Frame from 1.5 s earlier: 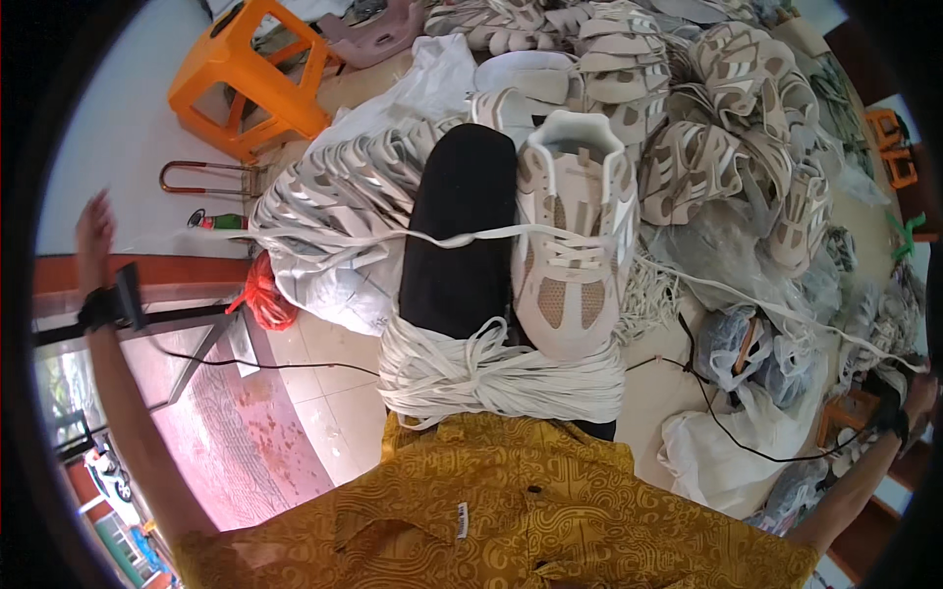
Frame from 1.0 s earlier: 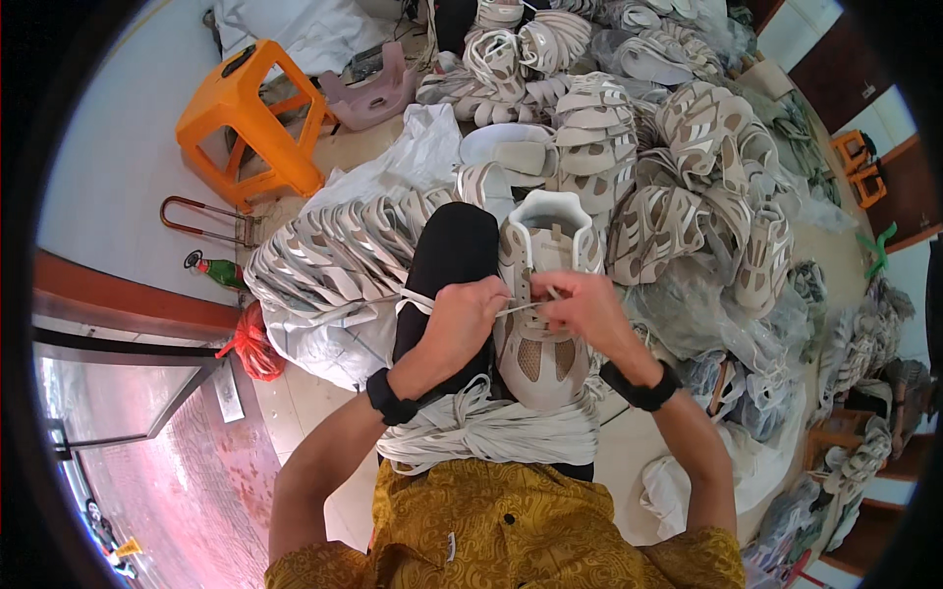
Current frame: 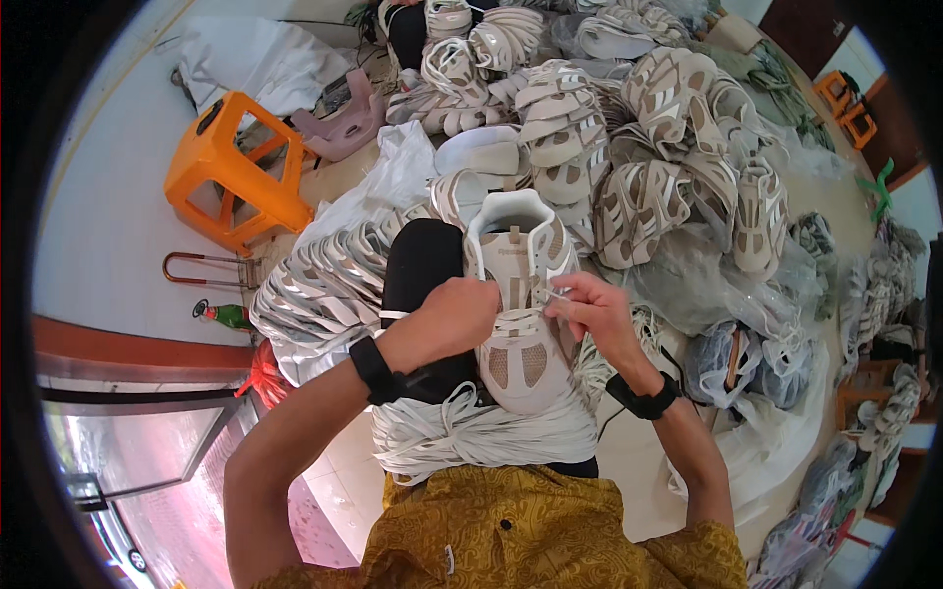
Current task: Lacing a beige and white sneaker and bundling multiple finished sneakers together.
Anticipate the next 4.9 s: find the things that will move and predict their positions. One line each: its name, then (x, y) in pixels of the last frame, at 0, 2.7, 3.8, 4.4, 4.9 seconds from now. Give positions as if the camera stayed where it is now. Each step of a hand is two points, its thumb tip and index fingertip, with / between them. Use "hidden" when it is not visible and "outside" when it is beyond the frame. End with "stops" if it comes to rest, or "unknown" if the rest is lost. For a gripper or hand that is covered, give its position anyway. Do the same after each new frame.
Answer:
beige and white sneaker: (520, 302) (538, 316) (518, 299) (522, 290) (521, 290)
white flat shoelace: (519, 320) (528, 308) (519, 309) (523, 296) (516, 295)
left hand: (492, 307)/(483, 300) (235, 272)/(235, 268) (494, 309)/(496, 302) (467, 292)/(466, 280) (435, 269)/(429, 269)
right hand: (565, 301)/(555, 293) (765, 240)/(760, 242) (539, 301)/(528, 285) (580, 254)/(573, 250) (544, 303)/(551, 297)

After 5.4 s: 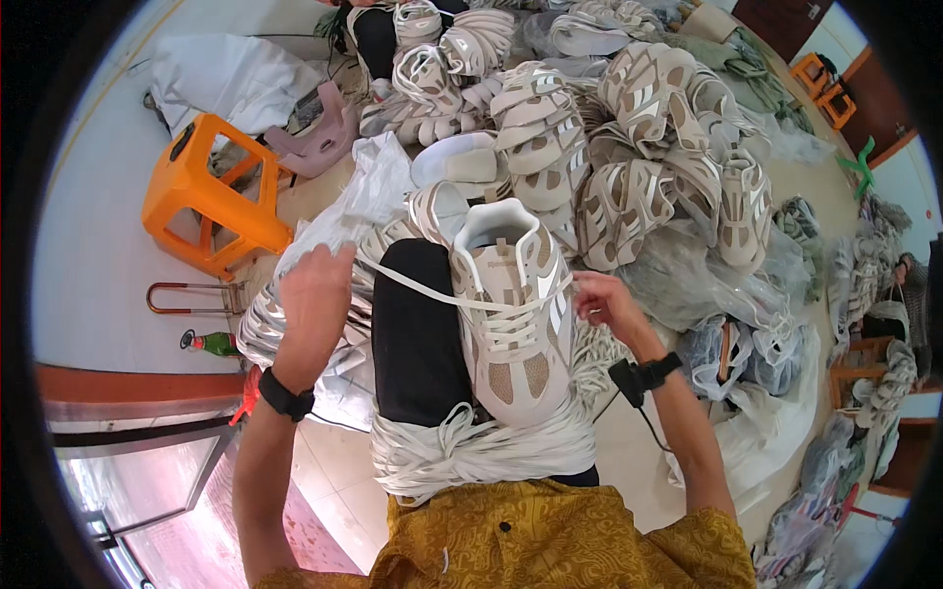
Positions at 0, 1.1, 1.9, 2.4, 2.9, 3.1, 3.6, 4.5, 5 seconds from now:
white flat shoelace: (510, 317) (506, 318) (508, 317) (444, 361) (504, 319) (498, 322) (499, 327) (511, 331) (510, 340)
left hand: (343, 270)/(345, 263) (121, 325)/(127, 315) (101, 367)/(94, 356) (82, 391)/(84, 385) (438, 290)/(437, 282) (472, 316)/(470, 308) (476, 320)/(475, 310) (495, 320)/(491, 316) (518, 300)/(517, 302)
right hand: (584, 287)/(572, 276) (605, 209)/(590, 198) (733, 191)/(719, 176) (880, 242)/(874, 229) (554, 294)/(542, 287) (514, 320)/(508, 315) (511, 330)/(505, 326) (538, 314)/(545, 312) (546, 312)/(552, 309)

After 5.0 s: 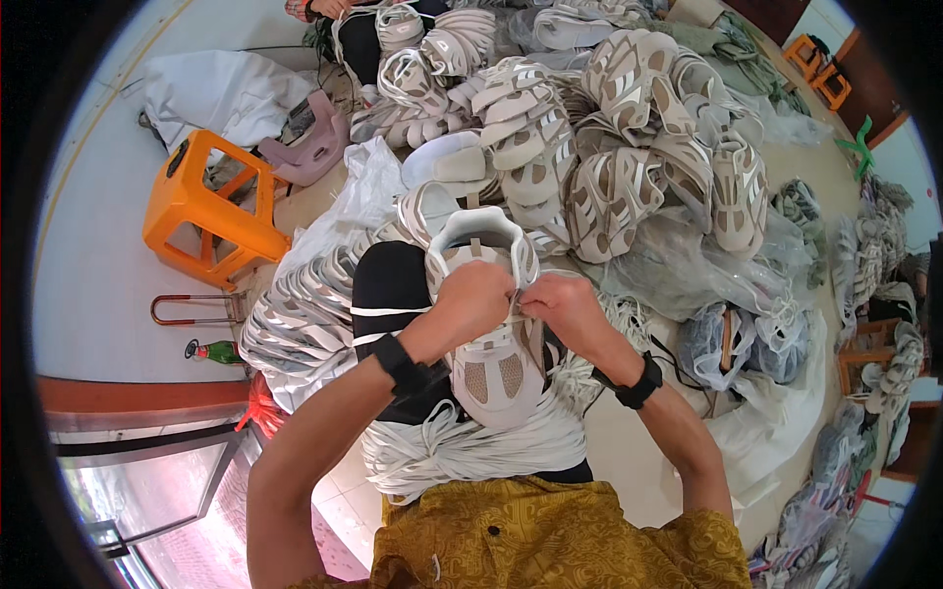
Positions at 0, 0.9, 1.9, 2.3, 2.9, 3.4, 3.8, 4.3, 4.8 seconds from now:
white flat shoelace: (494, 337) (469, 307) (496, 305) (493, 308) (491, 307) (501, 304) (491, 305) (483, 307) (414, 337)
left hand: (500, 297)/(500, 299) (251, 222)/(267, 204) (443, 322)/(453, 303) (448, 308)/(445, 304) (432, 305)/(430, 297) (414, 298)/(406, 295) (368, 287)/(367, 279) (399, 259)/(401, 257) outside
right hand: (528, 308)/(534, 304) (650, 195)/(631, 190) (769, 188)/(752, 180) (813, 180)/(800, 165) (762, 172)/(751, 161) (848, 193)/(841, 177) (837, 187)/(832, 174) (828, 109)/(808, 90) outside

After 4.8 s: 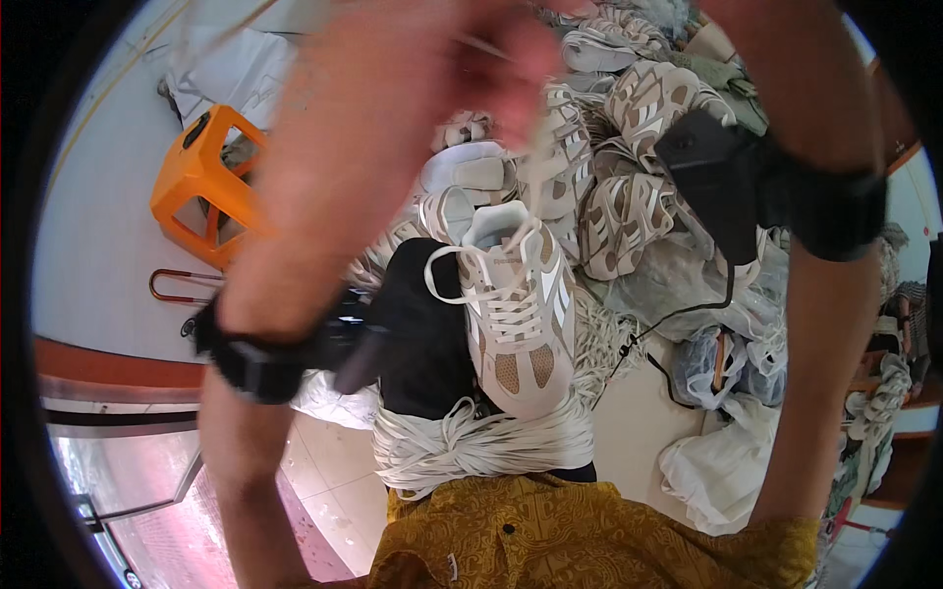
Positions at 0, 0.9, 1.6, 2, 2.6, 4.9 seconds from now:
left hand: outside/(542, 5) (494, 311)/(496, 300) (474, 283)/(465, 284) (378, 176)/(389, 162) (252, 226)/(264, 214) (376, 243)/(383, 227)
right hand: (619, 0)/(574, 8) (538, 299)/(541, 295) (540, 302)/(545, 294) (501, 282)/(483, 252) (794, 166)/(778, 148) (537, 287)/(532, 283)

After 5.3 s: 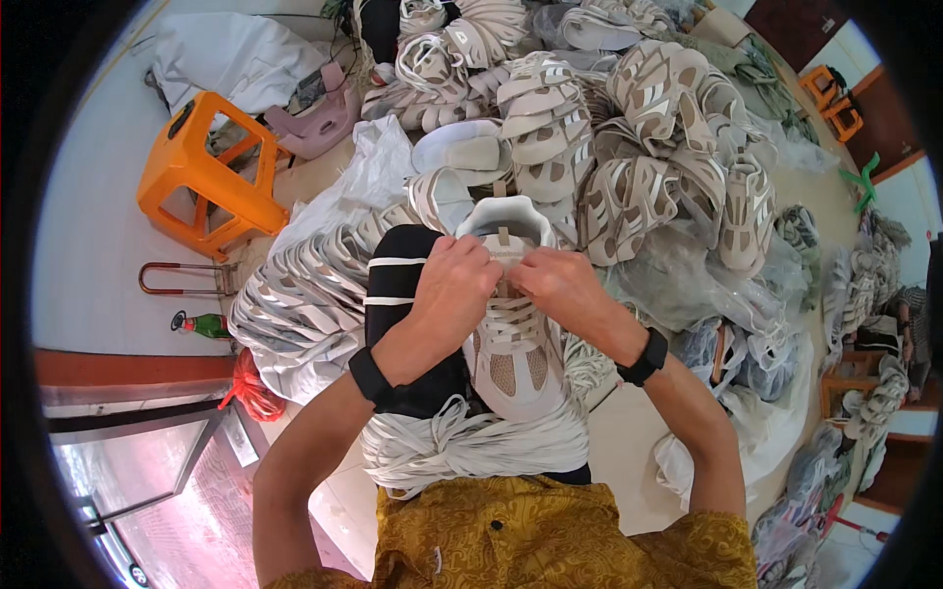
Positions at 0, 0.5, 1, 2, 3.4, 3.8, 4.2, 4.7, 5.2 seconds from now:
left hand: (486, 280)/(490, 275) (488, 283)/(488, 281) (483, 283)/(485, 279) (479, 284)/(482, 281) (476, 280)/(476, 277) (484, 284)/(489, 277) (490, 285)/(492, 279) (491, 298)/(502, 278) (481, 309)/(492, 288)
right hand: (528, 283)/(525, 279) (519, 285)/(520, 281) (515, 286)/(514, 284) (515, 291)/(515, 284) (515, 276)/(514, 275) (512, 287)/(521, 281) (518, 282)/(522, 280) (513, 286)/(511, 265) (496, 281)/(502, 275)

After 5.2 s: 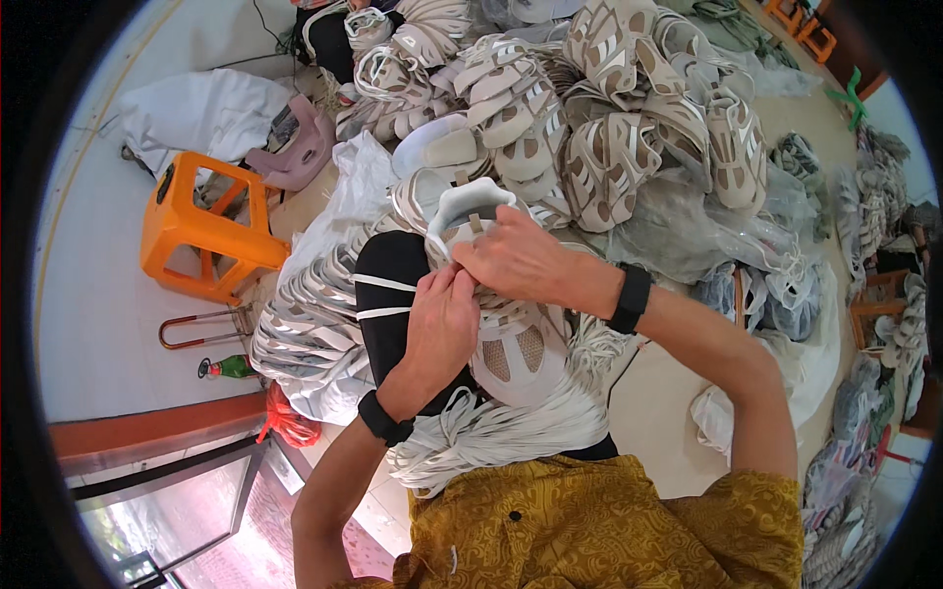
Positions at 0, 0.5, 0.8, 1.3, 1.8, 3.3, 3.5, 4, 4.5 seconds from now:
white flat shoelace: (498, 309) (498, 300) (497, 302) (498, 302) (501, 303) (490, 289) (490, 288) (509, 286) (520, 266)
left hand: (469, 298)/(475, 275) (467, 281)/(473, 265) (471, 263)/(475, 259) (470, 262)/(471, 262) (479, 270)/(474, 268) (189, 373)/(186, 371) (225, 360)/(222, 355) (286, 317)/(284, 303) (504, 293)/(498, 281)
right hand: (478, 268)/(483, 260) (526, 269)/(517, 266) (520, 274)/(522, 270) (503, 264)/(510, 263) (506, 268)/(517, 264) (735, 104)/(720, 95) (747, 94)/(734, 85) (798, 153)/(791, 149) (787, 162)/(781, 158)

